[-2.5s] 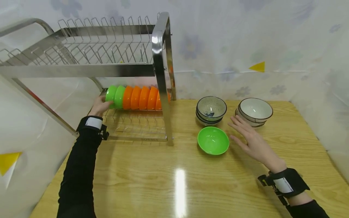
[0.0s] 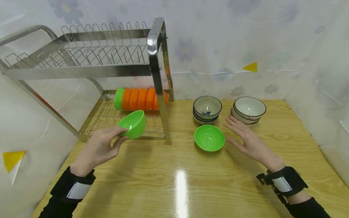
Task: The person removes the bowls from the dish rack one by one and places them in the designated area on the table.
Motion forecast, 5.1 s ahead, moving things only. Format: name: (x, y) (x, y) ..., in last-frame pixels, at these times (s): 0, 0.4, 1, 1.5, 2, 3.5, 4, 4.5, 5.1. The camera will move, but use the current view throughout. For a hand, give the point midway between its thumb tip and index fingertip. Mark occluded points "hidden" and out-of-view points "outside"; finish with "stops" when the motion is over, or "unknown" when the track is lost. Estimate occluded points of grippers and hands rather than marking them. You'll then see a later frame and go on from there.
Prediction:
green plastic bowl: (133, 125) (145, 133) (173, 142) (188, 140) (198, 138) (220, 128) (217, 131) (211, 137) (214, 139)
left hand: (129, 136) (144, 147) (172, 157) (187, 153) (192, 150) (185, 141) (185, 141) (183, 141) (177, 136)
right hand: (227, 133) (225, 134) (208, 141) (202, 148) (208, 152) (221, 143) (221, 147) (215, 153) (217, 154)

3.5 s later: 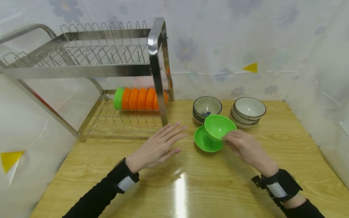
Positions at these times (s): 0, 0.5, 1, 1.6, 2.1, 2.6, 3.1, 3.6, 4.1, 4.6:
green plastic bowl: (220, 128) (217, 131) (211, 138) stops
left hand: (185, 141) (185, 142) (183, 142) (177, 136) (162, 129) (146, 121) (135, 116) (129, 114) stops
right hand: (222, 143) (221, 147) (215, 153) (217, 154) (216, 147) stops

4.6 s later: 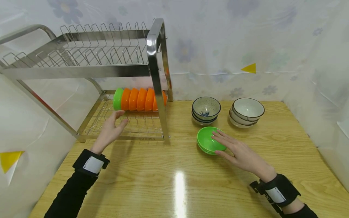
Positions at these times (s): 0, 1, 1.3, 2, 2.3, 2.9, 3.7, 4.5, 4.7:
green plastic bowl: (118, 99) (118, 99) (118, 99) (118, 97) (119, 98) (117, 99) (108, 102) (149, 133) (162, 134)
left hand: (127, 116) (127, 114) (125, 109) (119, 99) (119, 98) (114, 100) (104, 105) (139, 138) (152, 140)
right hand: (216, 145) (218, 144) (217, 143) (218, 143) (219, 143) (222, 143) (224, 142) unknown

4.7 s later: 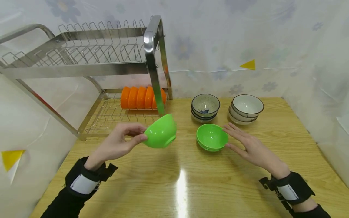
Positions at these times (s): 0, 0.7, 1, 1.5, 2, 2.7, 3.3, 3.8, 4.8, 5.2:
green plastic bowl: (161, 132) (215, 130) (213, 134) stops
left hand: (151, 138) (209, 140) (209, 145) (201, 142) (165, 121) (146, 117) (147, 117) (149, 118) (152, 119) (153, 120)
right hand: (227, 138) (238, 128) (237, 128) (229, 132) (227, 133) (227, 132) (228, 133) (227, 135) (226, 139) (226, 139)

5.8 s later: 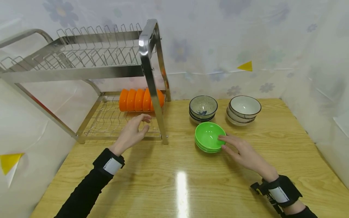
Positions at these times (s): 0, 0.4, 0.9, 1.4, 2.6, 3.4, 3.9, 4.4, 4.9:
orange plastic bowl: (123, 100) (123, 100) (123, 100) (123, 100) (122, 99) (112, 98) (116, 109) (120, 118) (123, 121)
left hand: (152, 123) (152, 123) (151, 122) (142, 114) (120, 100) (108, 100) (110, 112) (114, 123) (117, 127)

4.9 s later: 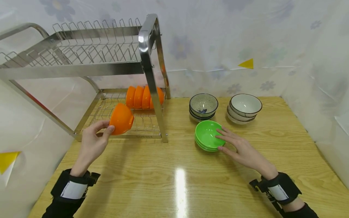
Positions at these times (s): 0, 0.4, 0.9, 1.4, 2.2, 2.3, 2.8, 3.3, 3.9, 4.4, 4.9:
orange plastic bowl: (122, 119) (125, 122) (132, 124) (140, 126) (142, 126) (142, 126) (143, 127) (144, 130) (147, 129) (146, 127) (146, 126)
left hand: (116, 126) (119, 129) (126, 133) (133, 135) (136, 134) (136, 134) (137, 134) (139, 136) stops

